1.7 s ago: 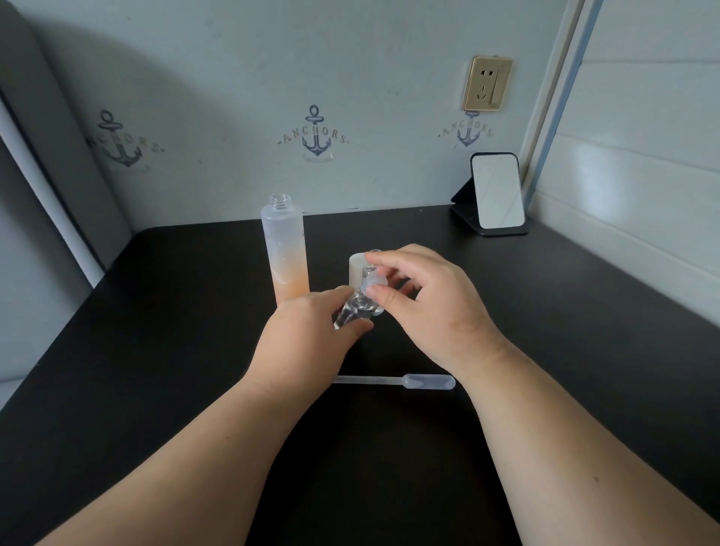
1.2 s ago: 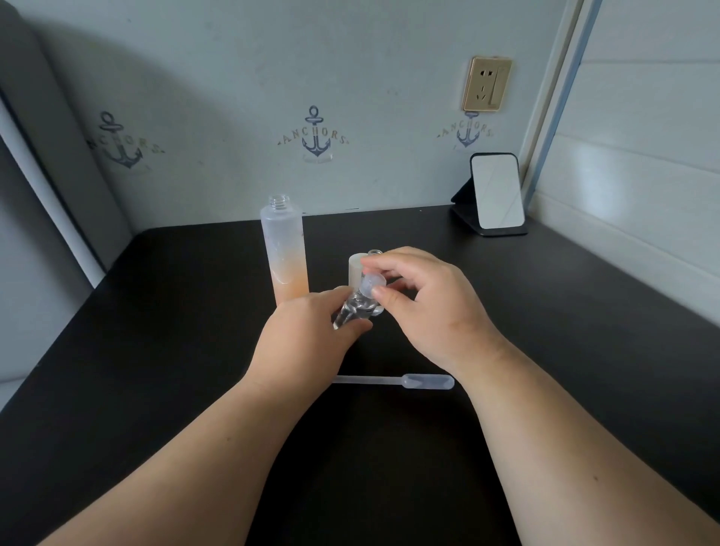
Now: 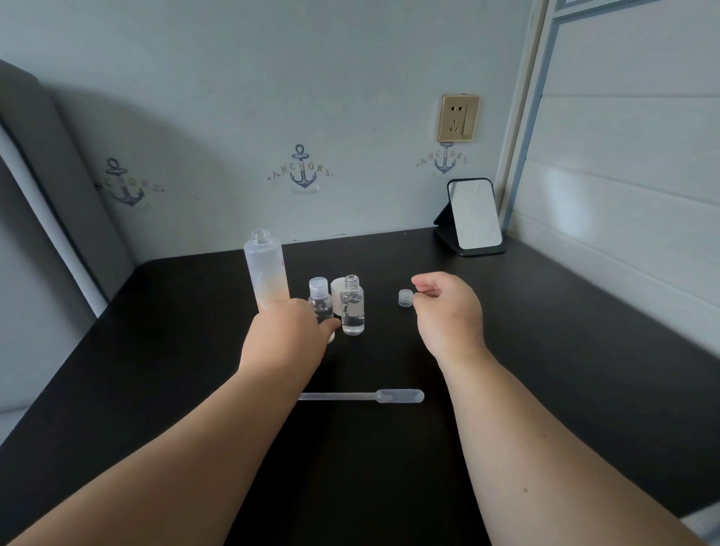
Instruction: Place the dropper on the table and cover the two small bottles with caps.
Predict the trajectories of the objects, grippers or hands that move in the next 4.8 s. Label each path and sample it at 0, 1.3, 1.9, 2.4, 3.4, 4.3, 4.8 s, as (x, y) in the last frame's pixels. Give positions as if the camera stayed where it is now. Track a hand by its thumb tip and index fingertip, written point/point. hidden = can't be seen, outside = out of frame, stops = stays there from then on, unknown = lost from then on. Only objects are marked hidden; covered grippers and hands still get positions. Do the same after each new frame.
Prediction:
small clear bottle: (353, 308) (353, 299) (355, 302) (341, 325) (343, 330) stops
small translucent cap: (405, 297) (406, 305) (402, 308) (368, 289) (358, 307) stops
left hand: (334, 311)/(303, 332) (364, 302)/(336, 324) (363, 301)/(345, 315) (352, 324)/(336, 318) (349, 326)/(340, 332) (355, 332)/(353, 336) (355, 333)/(348, 342)
right hand: (421, 294)/(413, 276) (411, 313)/(398, 285) (405, 304)/(398, 292) (372, 290)/(359, 272) (363, 313)/(345, 294) (355, 314)/(350, 290) (366, 303)/(352, 289)

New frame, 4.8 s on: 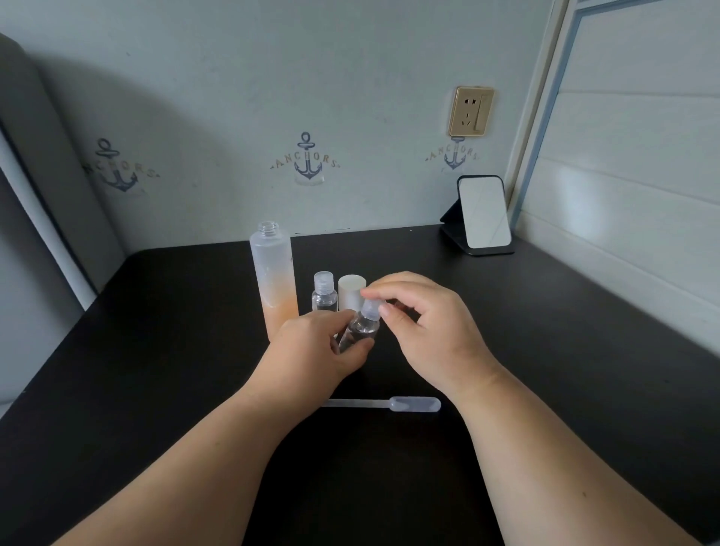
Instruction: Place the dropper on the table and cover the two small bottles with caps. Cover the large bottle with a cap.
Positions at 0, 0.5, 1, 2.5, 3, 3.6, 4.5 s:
small clear bottle: (357, 332) (358, 331) (360, 330) (387, 312) stops
small translucent cap: (372, 308) (375, 306) (376, 305) (390, 279) stops
clear plastic dropper: (363, 403) (363, 403) (363, 403) (363, 403) (333, 400) (345, 367) (511, 319)
left hand: (367, 335)/(360, 344) (368, 335)/(361, 344) (371, 335)/(366, 339) (274, 310)/(285, 332) (217, 352)/(228, 384) (221, 371)/(235, 372) (338, 291)/(356, 291)
right hand: (381, 303)/(366, 288) (374, 305)/(365, 283) (373, 303)/(367, 289) (397, 275)/(404, 267) (350, 404)/(357, 402) (370, 372)/(371, 382) (546, 345)/(532, 355)

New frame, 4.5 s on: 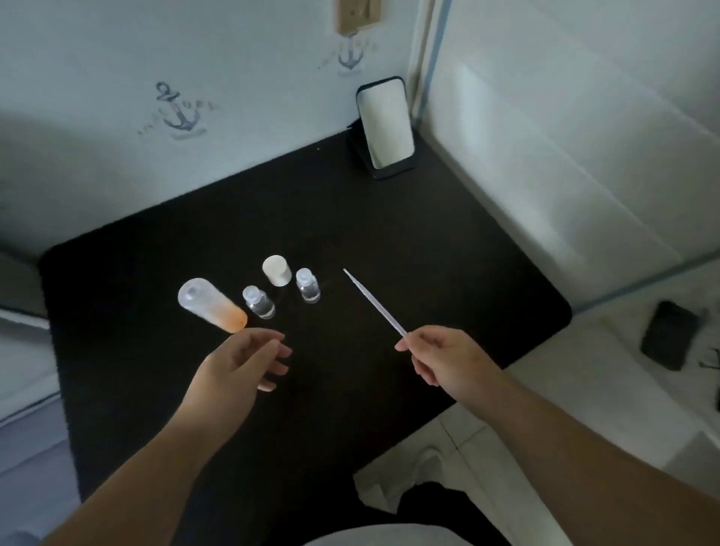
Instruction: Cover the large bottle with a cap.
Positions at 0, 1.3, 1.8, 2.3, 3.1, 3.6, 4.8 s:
clear plastic dropper: (388, 316) outside outside outside hidden hidden outside
left hand: (270, 344)/(282, 337) outside outside unknown
right hand: (404, 340)/(395, 351) outside outside outside unknown

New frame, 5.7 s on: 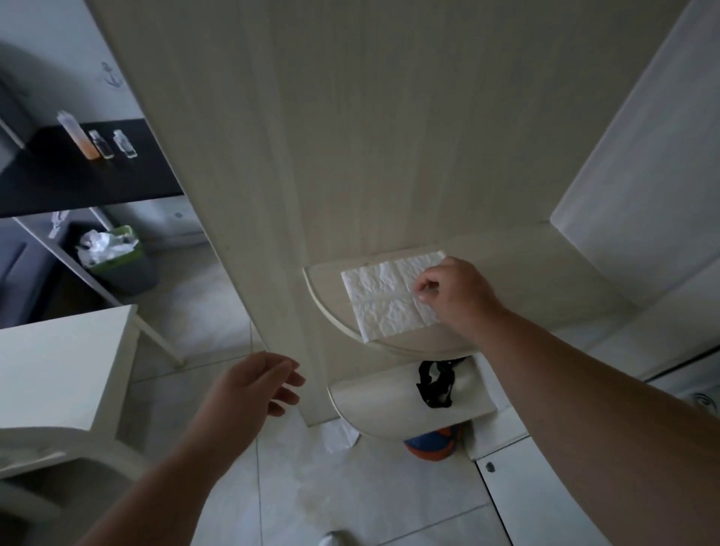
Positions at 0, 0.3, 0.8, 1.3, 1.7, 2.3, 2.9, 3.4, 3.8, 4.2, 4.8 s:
clear plastic dropper: (405, 294) (407, 295) (421, 300) hidden hidden hidden hidden hidden hidden hidden hidden
left hand: (282, 368)/(296, 372) (285, 367)/(299, 370) (248, 428)/(263, 425) (11, 502)/(30, 495) outside outside outside (28, 187)/(38, 187) (46, 148)/(55, 148) (49, 134)/(55, 134) (74, 136)/(71, 129)
right hand: (419, 298)/(418, 293) (422, 293)/(420, 286) (378, 397)/(375, 400) (212, 429)/(205, 442) (123, 385)/(113, 395) (110, 279)/(103, 284) (112, 222)/(105, 223) (130, 174)/(121, 171) (136, 139)/(127, 137) (126, 123)/(118, 120) (112, 126)/(114, 125)

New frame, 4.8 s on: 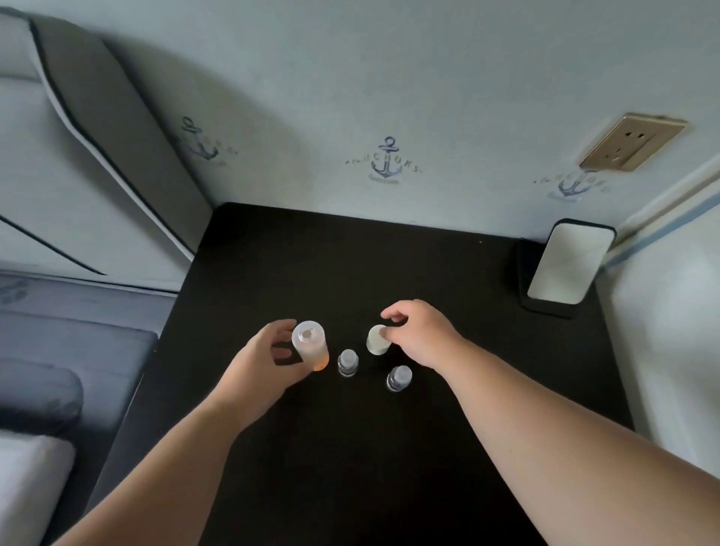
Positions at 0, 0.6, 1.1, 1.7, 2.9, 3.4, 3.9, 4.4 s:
large frosted orange bottle: (312, 346) (311, 341) (311, 341) (332, 350) (329, 340) (335, 341) (315, 335) (310, 347)
large white cap: (378, 340) (377, 335) (365, 298) (370, 317) (372, 303) (377, 305) (344, 304) (302, 325)
left hand: (310, 369)/(299, 325) (326, 352)/(326, 325) (328, 352)/(323, 327) (352, 364)/(342, 333) (350, 356)/(340, 326) (355, 357)/(346, 319) (333, 349)/(324, 317) (316, 352)/(313, 346)
right hand: (383, 327)/(381, 312) (376, 334)/(376, 317) (382, 287)/(364, 272) (383, 307)/(362, 273) (367, 318)/(346, 279) (363, 311)/(358, 279) (370, 301)/(366, 263) (424, 320)/(417, 307)

